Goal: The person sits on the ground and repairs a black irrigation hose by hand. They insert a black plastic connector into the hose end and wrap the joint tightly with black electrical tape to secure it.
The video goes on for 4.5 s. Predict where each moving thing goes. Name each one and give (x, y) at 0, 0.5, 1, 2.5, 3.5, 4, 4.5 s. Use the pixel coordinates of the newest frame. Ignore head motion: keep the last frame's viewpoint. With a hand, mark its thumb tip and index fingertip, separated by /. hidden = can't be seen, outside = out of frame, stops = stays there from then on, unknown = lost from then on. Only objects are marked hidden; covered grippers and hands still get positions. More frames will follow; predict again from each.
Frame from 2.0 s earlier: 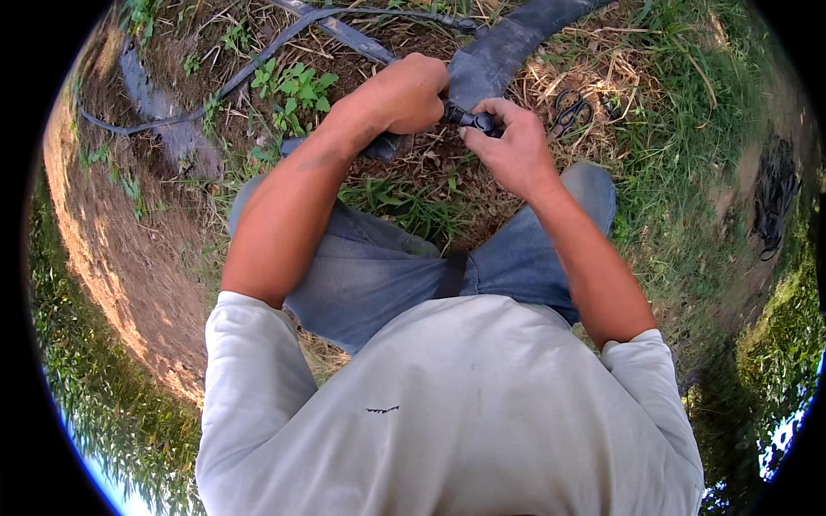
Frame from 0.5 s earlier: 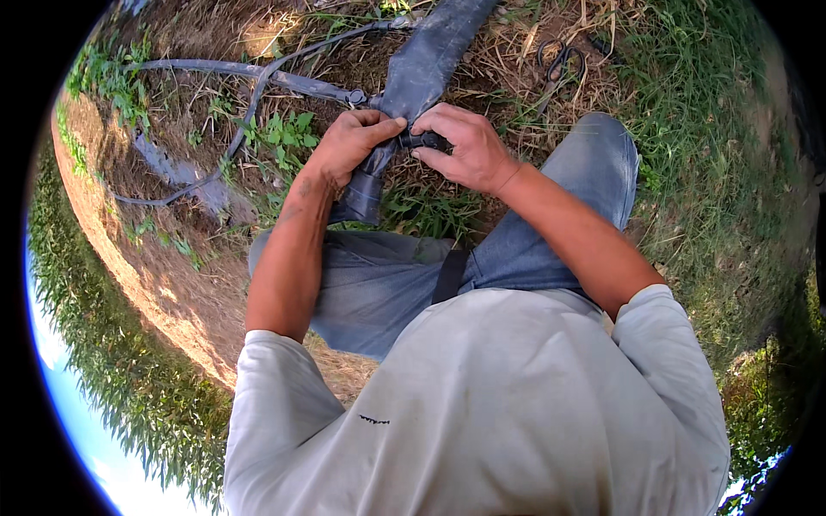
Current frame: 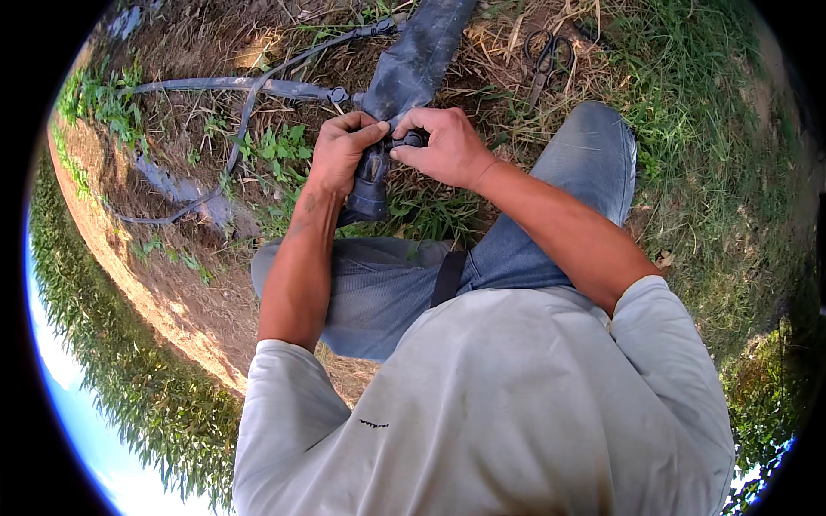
wide black lay-flat hose: (403, 77) (398, 71) (403, 73) (397, 77) (385, 63) (390, 67) (391, 69)
black plastic valve connector: (409, 139) (402, 131) (394, 140) (414, 150) (392, 133) (400, 136) (398, 153)
left hand: (387, 124)/(383, 131) (375, 117)/(369, 125) (378, 122)/(371, 129) (381, 125)/(385, 113) (370, 109)/(377, 100) (369, 110)/(372, 99) (365, 110)/(367, 97)
right hand: (399, 152)/(402, 133) (386, 147)/(395, 140) (386, 154)/(397, 135) (392, 149)/(398, 150) (393, 149)/(395, 122) (381, 140)/(385, 140) (377, 128)/(381, 155)

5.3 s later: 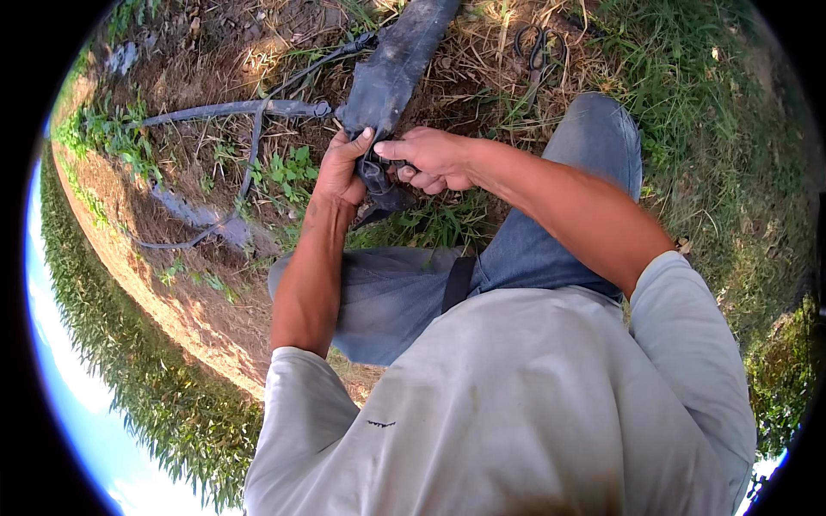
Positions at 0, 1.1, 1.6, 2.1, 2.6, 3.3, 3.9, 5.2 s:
wide black lay-flat hose: (385, 83) (375, 78) (388, 81) (369, 73) (361, 63) (371, 63) (369, 59) (370, 53)
black plastic valve connector: (395, 164) (391, 160) (402, 155) (398, 135) (394, 114) (414, 121) (411, 124) (417, 114)
left hand: (370, 125)/(371, 116) (360, 113)/(362, 104) (379, 119)/(381, 111) (367, 102)/(372, 101) (362, 95)/(366, 96) (388, 114)/(388, 103) (376, 96)/(386, 99) (401, 126)/(369, 84)
right hand: (376, 148)/(392, 169) (374, 136)/(382, 163) (384, 138)/(405, 158) (382, 139)/(407, 122) (392, 126)/(403, 109) (413, 133)/(410, 103) (406, 137)/(402, 105) (427, 121)/(415, 97)

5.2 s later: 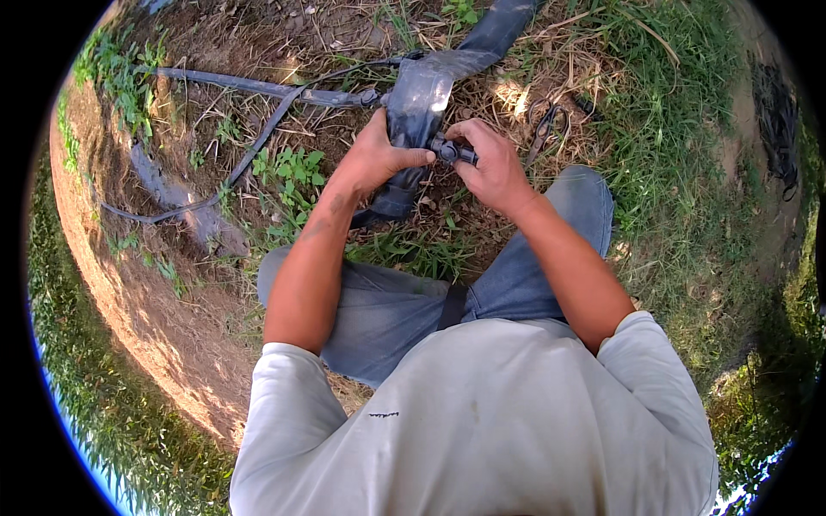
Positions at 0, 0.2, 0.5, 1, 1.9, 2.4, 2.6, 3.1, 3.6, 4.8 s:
wide black lay-flat hose: (423, 85) (426, 94) (418, 113) stops
black plastic valve connector: (450, 151) (432, 170) (395, 197) (402, 193) (402, 181) (402, 193) (399, 192) (411, 194) hidden (408, 189)
left hand: (432, 157)/(408, 112) (409, 175)/(382, 123) (375, 192)/(355, 145) (381, 183)/(368, 137) (387, 178)/(372, 135) (381, 179)/(368, 135) (379, 179)/(365, 135) (383, 164)/(367, 134) (388, 160)/(379, 144) (391, 160)/(388, 151)
right hand: (457, 159)/(454, 136) (442, 182)/(434, 158) (406, 175)/(400, 175) (400, 172)/(396, 179) (391, 185)/(410, 170) (392, 177)/(394, 177) (387, 181)/(392, 175) (392, 178)/(392, 182) (391, 177)/(395, 175) (400, 168)/(395, 185)

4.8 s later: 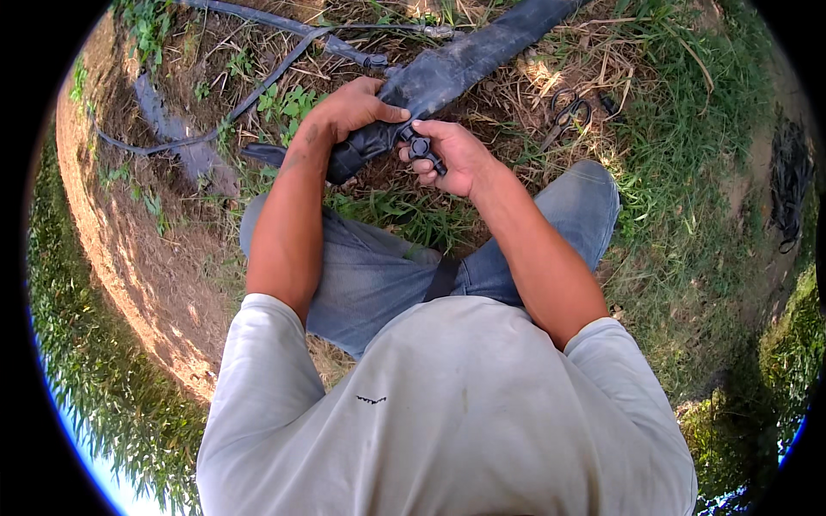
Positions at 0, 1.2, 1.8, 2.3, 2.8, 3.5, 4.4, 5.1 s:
wide black lay-flat hose: (447, 71) (461, 61) (478, 55) (465, 56) (450, 71) (451, 44) (447, 63) (469, 73)
black plastic valve connector: (421, 148) (424, 143) (420, 137) (417, 131) (415, 157) (418, 96) (395, 118) (394, 160)
left hand: (408, 116)/(406, 106) (403, 137)/(406, 127) (414, 139)/(408, 130) (399, 127)/(389, 99) (400, 125)/(394, 103) (396, 100)/(413, 97) (379, 105)/(393, 120) (397, 152)/(391, 156)
right hand: (416, 125)/(408, 142) (401, 147)/(410, 139) (410, 143)/(424, 143) (406, 136)/(413, 140) (410, 137)/(395, 154) (405, 97)/(418, 101) (393, 91)/(401, 122) (382, 118)/(388, 89)

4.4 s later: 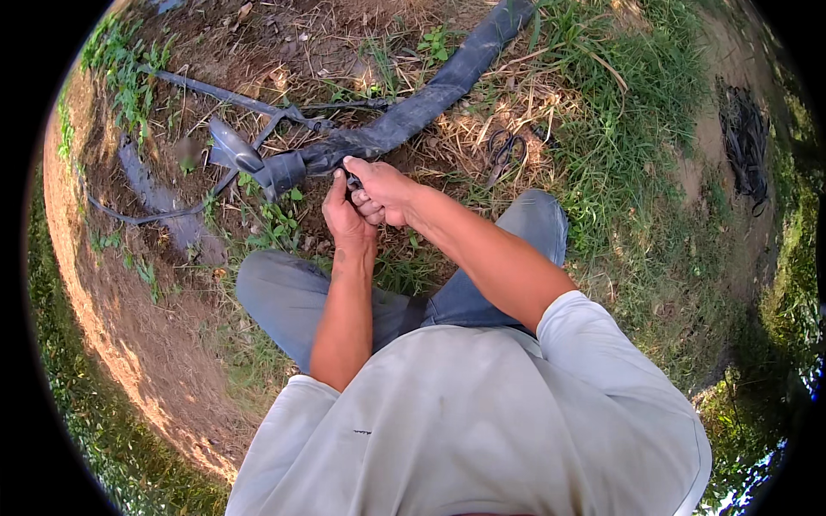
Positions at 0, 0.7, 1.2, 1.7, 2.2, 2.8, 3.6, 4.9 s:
wide black lay-flat hose: (394, 126) (415, 131) (412, 125) (406, 145) (417, 144) (416, 155) (424, 132) (425, 141)
black plastic valve connector: (352, 182) (358, 218) (367, 216) (384, 213) (393, 210) (385, 222) (392, 237) (392, 237)
black-handled scissors: (502, 155) (502, 155) (502, 155) (502, 155) (502, 155) (502, 155) (501, 159) (542, 177)
left hand: (338, 173)/(351, 184) (359, 212)/(355, 215) (371, 206)/(357, 222) (388, 200)/(369, 216) (370, 209)/(374, 202) (365, 214)/(366, 207) (492, 206)/(483, 204) (363, 240)/(349, 240)
right hand: (347, 160)/(357, 185) (342, 183)/(345, 157) (342, 191)/(324, 143) (374, 200)/(351, 200) (375, 197)/(363, 199) (366, 192)/(345, 189) (513, 156)/(499, 155) (540, 190)/(534, 193)

